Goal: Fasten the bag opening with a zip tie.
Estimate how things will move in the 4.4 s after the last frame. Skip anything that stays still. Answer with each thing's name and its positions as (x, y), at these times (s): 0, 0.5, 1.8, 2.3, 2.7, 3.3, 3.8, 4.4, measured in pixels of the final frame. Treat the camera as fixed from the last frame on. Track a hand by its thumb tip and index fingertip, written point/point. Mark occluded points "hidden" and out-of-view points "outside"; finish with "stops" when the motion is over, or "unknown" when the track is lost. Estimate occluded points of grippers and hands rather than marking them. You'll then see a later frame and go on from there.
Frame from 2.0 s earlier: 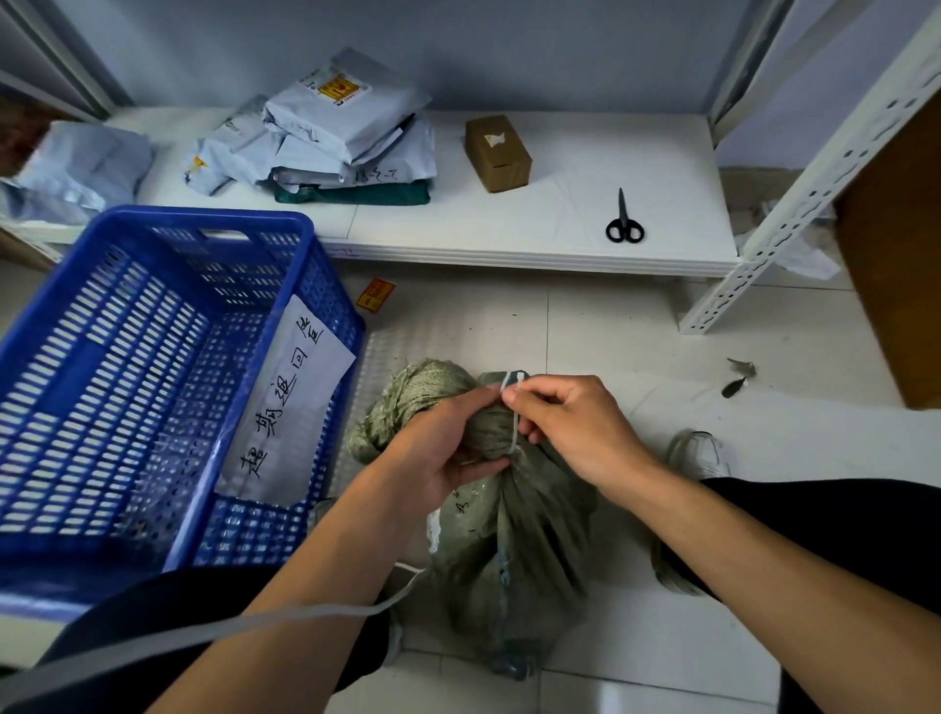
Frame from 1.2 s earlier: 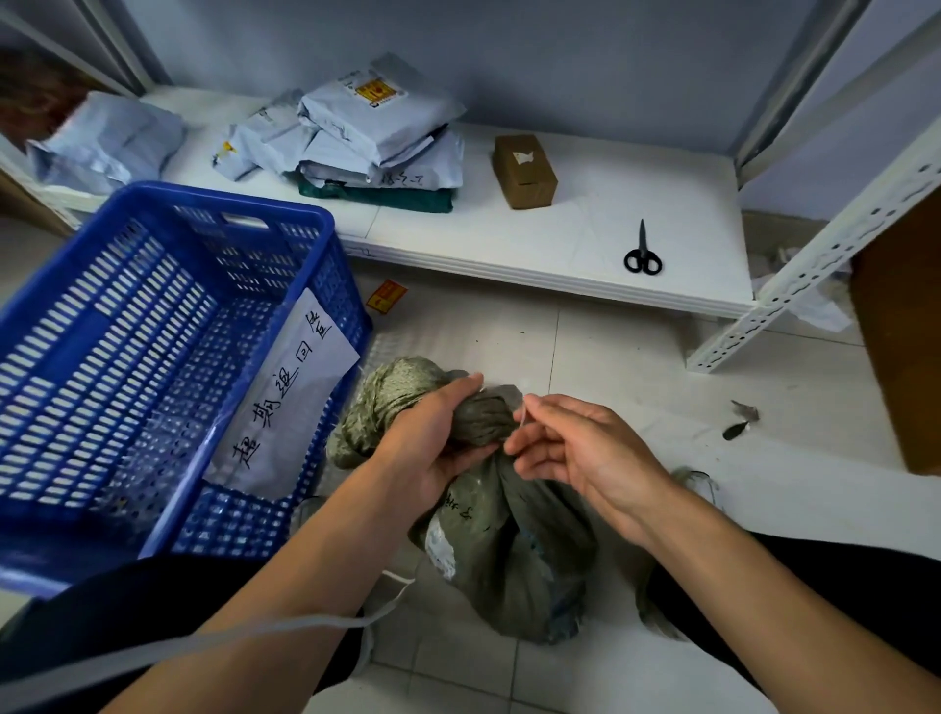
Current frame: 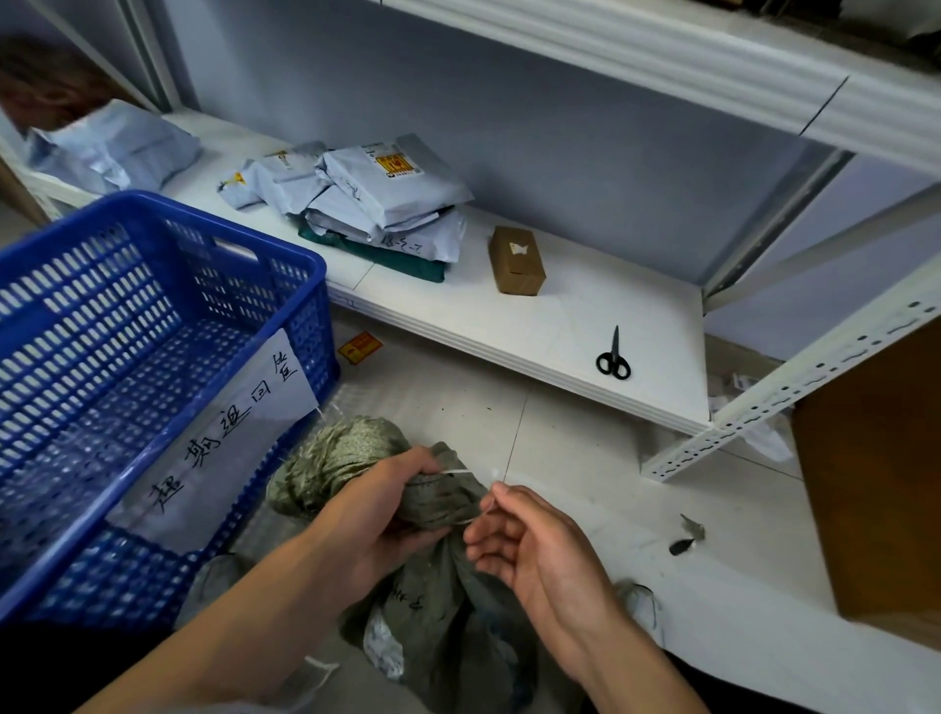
green woven sack: (438, 604) (440, 615) (434, 635) (434, 634) (437, 634) (442, 632) (438, 643) (410, 668)
white zip tie: (468, 474) (475, 480) (476, 540) (474, 545) (476, 550) (463, 576) (464, 568) (466, 559)
left hand: (447, 469)/(453, 478) (451, 474)/(460, 487) (466, 490)/(469, 506) (467, 499)/(464, 516) (473, 496)/(467, 513) (478, 505)/(466, 504) (479, 450)/(450, 521) (474, 444)/(448, 522)
right hand: (490, 485)/(476, 507) (483, 490)/(471, 515) (474, 501)/(481, 532) (462, 515)/(463, 541) (479, 505)/(478, 541) (479, 526)/(482, 555) (478, 530)/(481, 550) (417, 588)/(433, 536)

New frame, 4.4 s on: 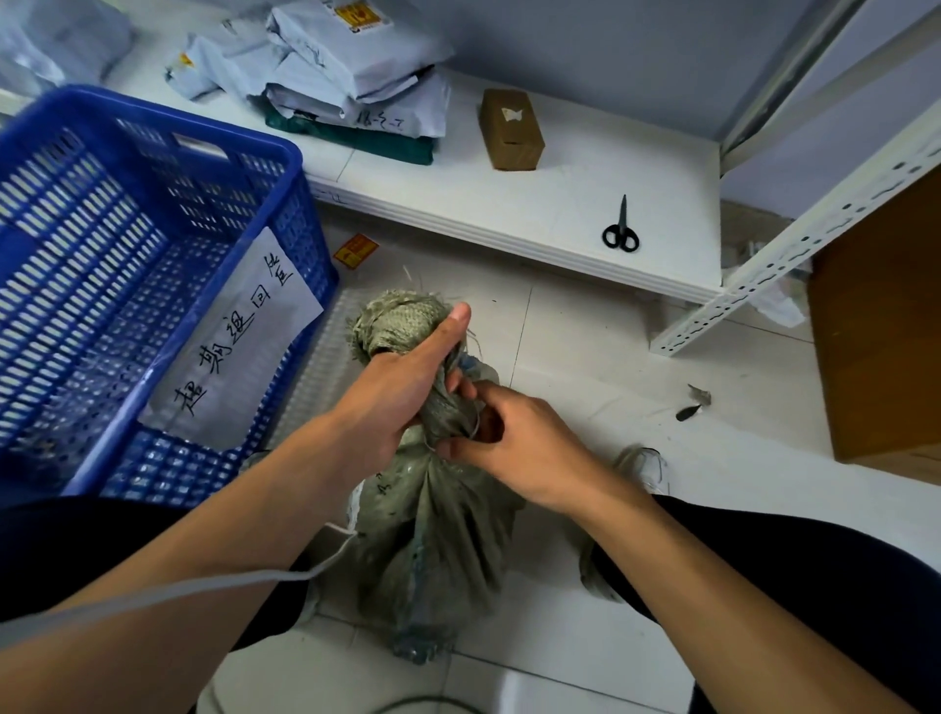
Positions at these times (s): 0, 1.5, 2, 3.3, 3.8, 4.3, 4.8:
green woven sack: (434, 508) (442, 552) (440, 551) (441, 509) (456, 489) (460, 503) (446, 519)
white zip tie: (478, 420) hidden (468, 469) (510, 391) (519, 374) (506, 371) (529, 385)
left hand: (474, 305)/(456, 383) (503, 397)/(458, 454) (489, 429)/(493, 420) (498, 386)/(495, 381) (503, 383)/(494, 376) (497, 404)/(493, 360) (518, 409)/(506, 374)
right hand: (433, 446)/(445, 403) (454, 458)/(473, 431) (483, 462)/(475, 436) (520, 382)/(532, 395) (595, 338)/(615, 351) (587, 317)/(581, 348) (516, 386)/(520, 431)

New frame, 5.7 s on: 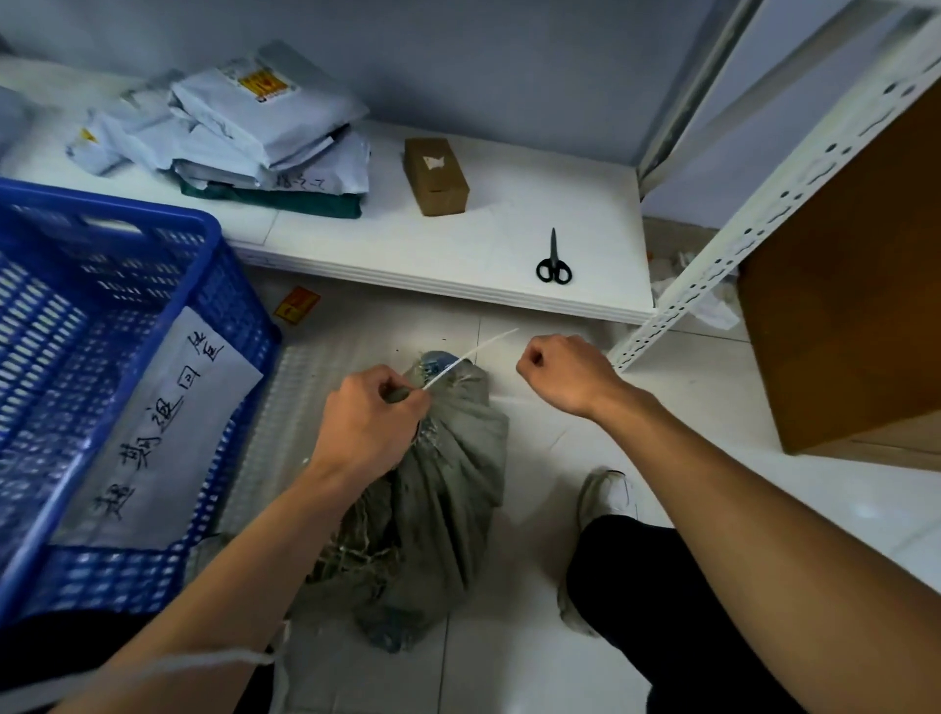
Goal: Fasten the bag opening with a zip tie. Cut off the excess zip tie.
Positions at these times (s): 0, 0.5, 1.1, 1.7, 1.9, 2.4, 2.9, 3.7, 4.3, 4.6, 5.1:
green woven sack: (426, 508) (431, 465) (434, 438) (429, 428) (435, 428) (429, 445) (431, 520) outside (400, 701) (393, 640) (403, 592)
white zip tie: (453, 365) (445, 330) (455, 312) (455, 304) (459, 304) (459, 311) (447, 342) (349, 443) (441, 449) (455, 445) (442, 386)
black-handled scissors: (553, 262) (553, 262) (553, 262) (553, 259) (550, 272) (540, 285) (524, 325) (439, 553) (387, 512) (404, 504) (424, 473)
left hand: (424, 389)/(421, 403) (428, 362)/(425, 374) (443, 333)/(438, 352) (447, 329)/(447, 347) (449, 331)/(450, 348) (447, 340)/(445, 353) (429, 377)/(437, 382) (428, 520)/(433, 536) (413, 504)/(431, 508) (422, 481)/(427, 490) (417, 429)/(415, 431)
right hand: (522, 362)/(525, 376) (523, 328)/(529, 333) (536, 310)/(553, 273) (536, 310)/(545, 272) (556, 312)/(561, 288) (554, 290)/(566, 291) (550, 341)/(556, 326) (472, 597)/(466, 578) (427, 566)/(423, 542) (416, 548)/(423, 539) (415, 502)/(437, 490)

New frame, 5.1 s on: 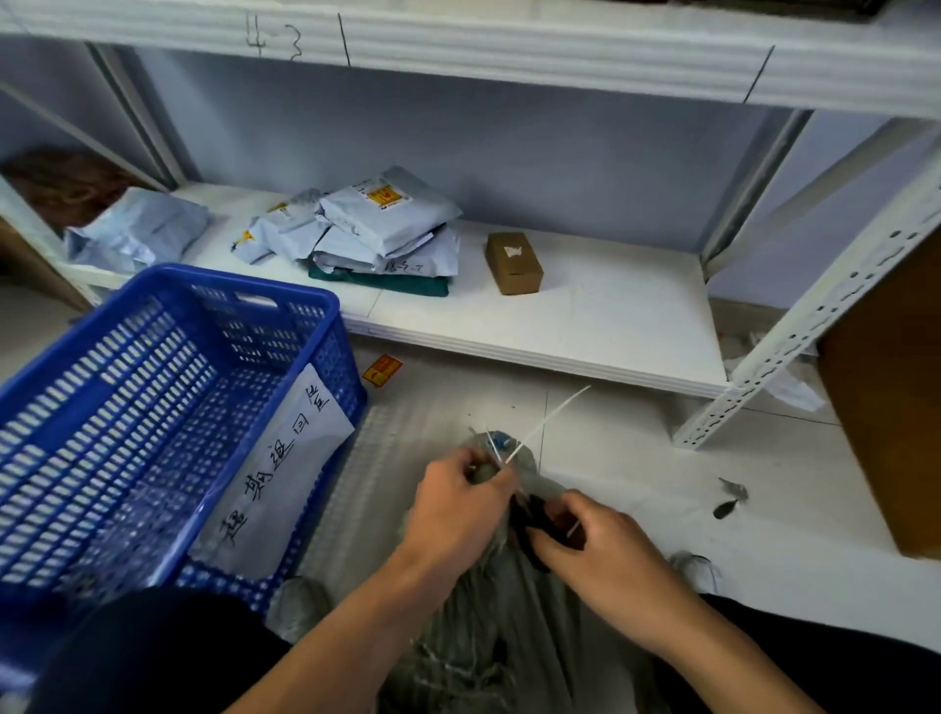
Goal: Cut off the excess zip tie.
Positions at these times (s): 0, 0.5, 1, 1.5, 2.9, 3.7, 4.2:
green woven sack: (500, 618) (492, 585) (469, 602) (506, 638) (466, 586) (454, 583) (459, 575)
white zip tie: (537, 428) (520, 407) (529, 417) (546, 420) (543, 424) (483, 469) (493, 456)
black-handled scissors: (522, 504) (563, 522) (559, 500) (546, 489) (534, 489) (537, 488) (545, 473)
left hand: (514, 465)/(512, 467) (536, 481)/(498, 444) (497, 483)/(499, 483) (506, 488)/(522, 482) (505, 472)/(505, 472) (495, 458)/(494, 460) (514, 436)/(501, 450)
right hand: (515, 528)/(530, 524) (560, 547)/(565, 544) (559, 530)/(557, 521) (553, 512)/(540, 506) (544, 509)/(535, 533) (542, 513)/(539, 536) (543, 499)/(535, 504)

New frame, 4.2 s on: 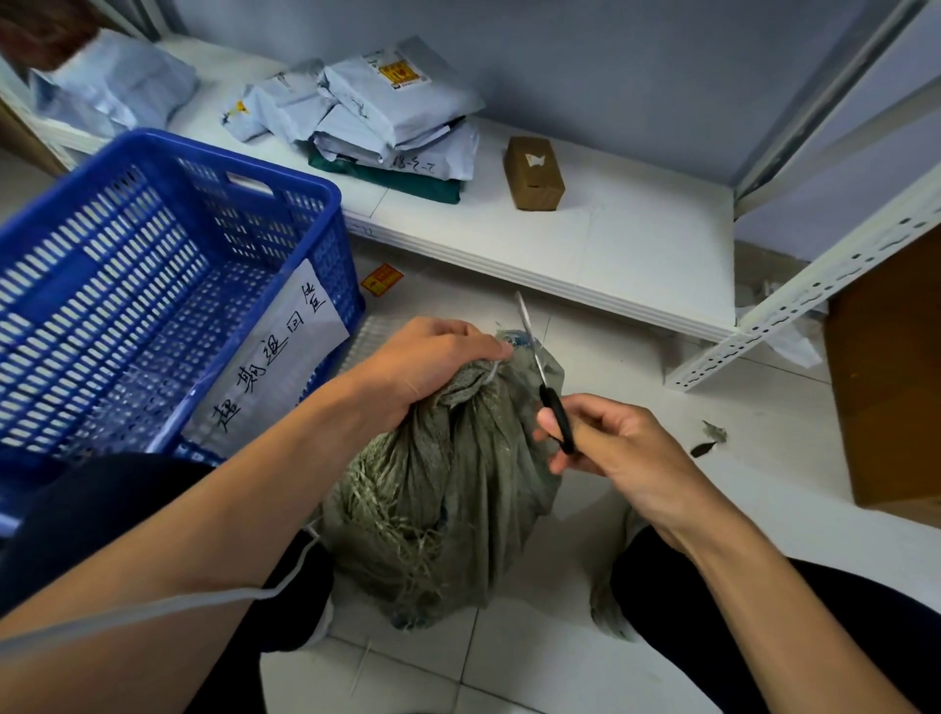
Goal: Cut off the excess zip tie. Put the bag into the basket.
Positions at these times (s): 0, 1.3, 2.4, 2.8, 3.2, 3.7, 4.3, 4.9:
green woven sack: (448, 478) (479, 469) (479, 499) (469, 449) (462, 430) (488, 403) (492, 379) (480, 378)
white zip tie: (494, 369) hidden hidden hidden (483, 324) (486, 298) (496, 313) (491, 313)
black-handled scissors: (545, 390) (529, 406) (538, 419) (626, 307) (623, 290) (615, 266) (615, 279) (617, 271)
left hand: (518, 351)/(503, 364) (547, 375)/(535, 392) (559, 417)/(546, 408) (480, 295)/(482, 325) (485, 287)/(490, 313) (487, 291)/(493, 305) (495, 293)/(499, 315) (495, 294)/(500, 304)
right hand: (541, 415)/(531, 420) (579, 350)/(572, 325) (560, 381)/(556, 385) (703, 337)/(697, 336) (649, 324)/(638, 321) (623, 295)/(618, 292) (610, 312)/(604, 308) (611, 299)/(609, 300)

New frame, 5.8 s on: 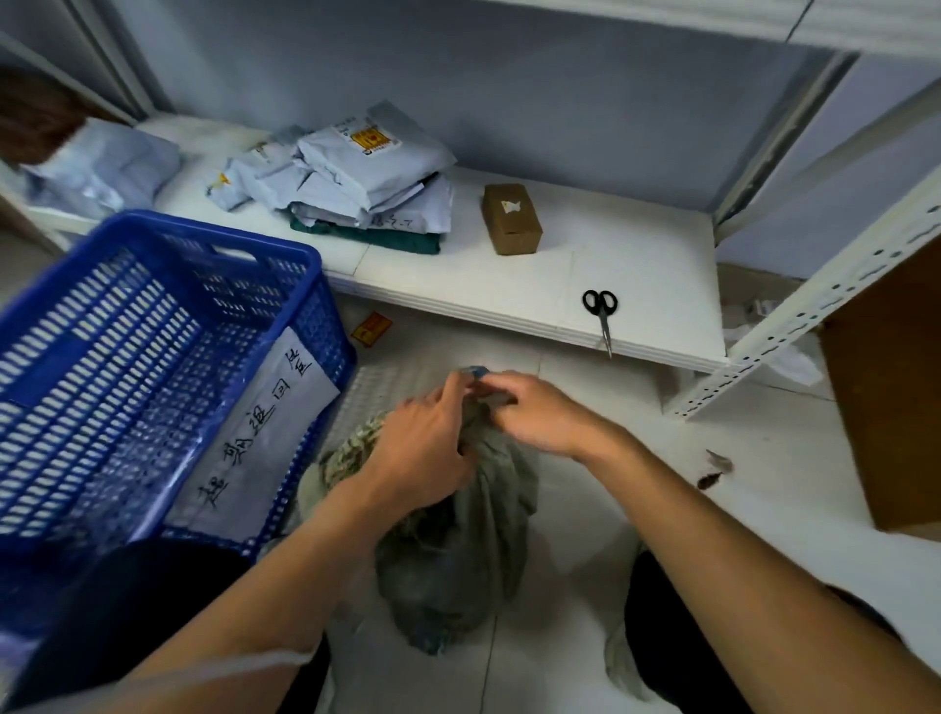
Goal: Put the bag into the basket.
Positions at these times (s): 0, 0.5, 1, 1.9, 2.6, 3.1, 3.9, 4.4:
green woven sack: (448, 523) (484, 666) (484, 652) (284, 570) outside hidden outside outside
left hand: (474, 445)/(476, 379) (457, 557)/(489, 457) (459, 626)/(457, 553) (214, 632)/(208, 591) unknown
right hand: (494, 412)/(467, 398) (476, 535)/(481, 492) (486, 522)/(497, 498) (301, 448)/(313, 450) unknown

